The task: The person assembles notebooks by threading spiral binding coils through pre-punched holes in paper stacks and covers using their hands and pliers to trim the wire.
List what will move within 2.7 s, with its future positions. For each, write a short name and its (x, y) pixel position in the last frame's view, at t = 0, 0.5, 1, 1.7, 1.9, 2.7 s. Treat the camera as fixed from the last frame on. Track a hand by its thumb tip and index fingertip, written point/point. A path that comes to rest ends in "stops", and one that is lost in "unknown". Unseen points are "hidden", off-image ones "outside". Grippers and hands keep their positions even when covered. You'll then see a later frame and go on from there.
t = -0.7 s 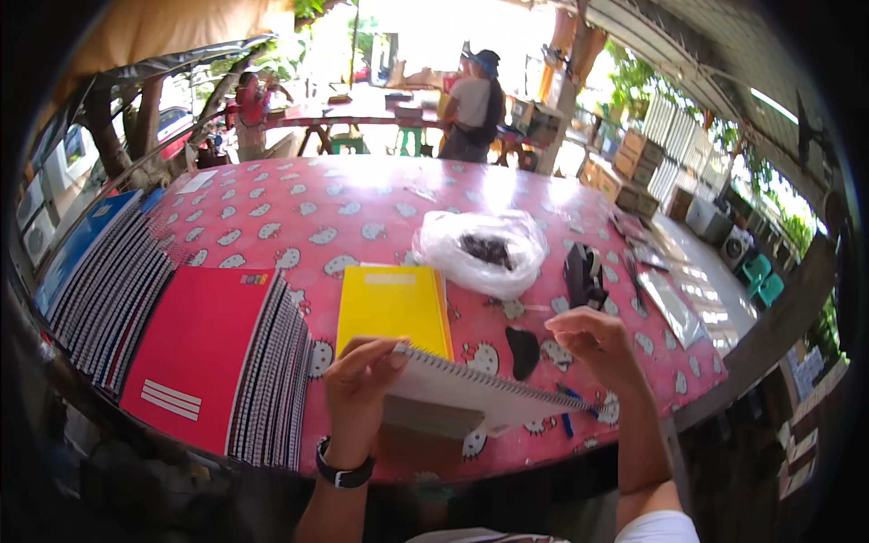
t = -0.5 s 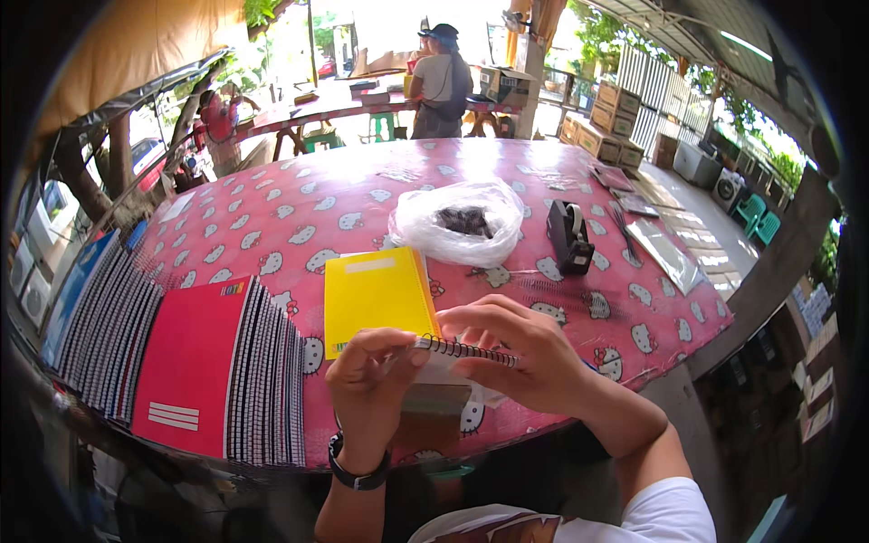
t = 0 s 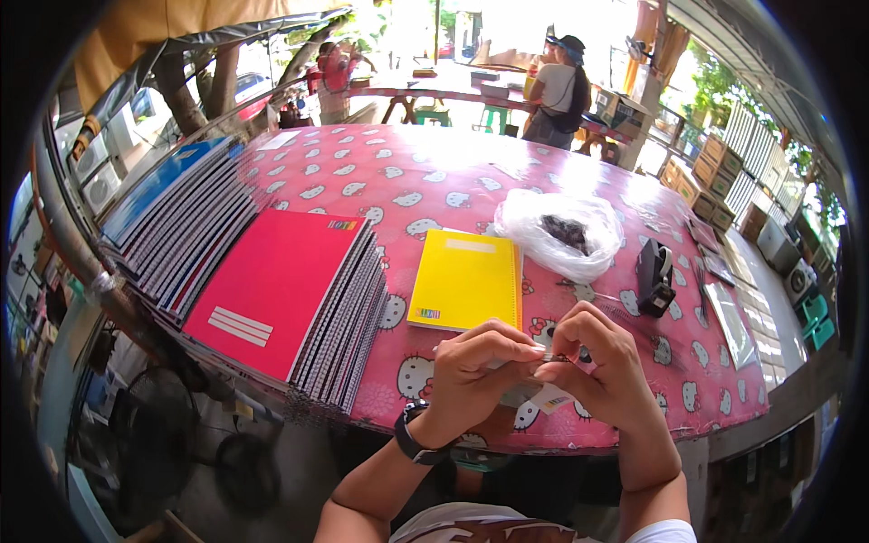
white spiral notebook: (540, 386) (547, 387) (547, 383) (260, 280) (285, 296) (278, 287)
left hand: (535, 364)/(536, 352) (535, 355)/(534, 341) (542, 354)/(536, 333) (173, 299)/(166, 283) (195, 310)/(192, 301) (179, 440)/(190, 431)
right hand: (534, 374)/(558, 347) (549, 357)/(559, 342) (553, 353)/(560, 336) (379, 172)/(381, 176) (372, 211)/(372, 210) (471, 335)/(468, 313)

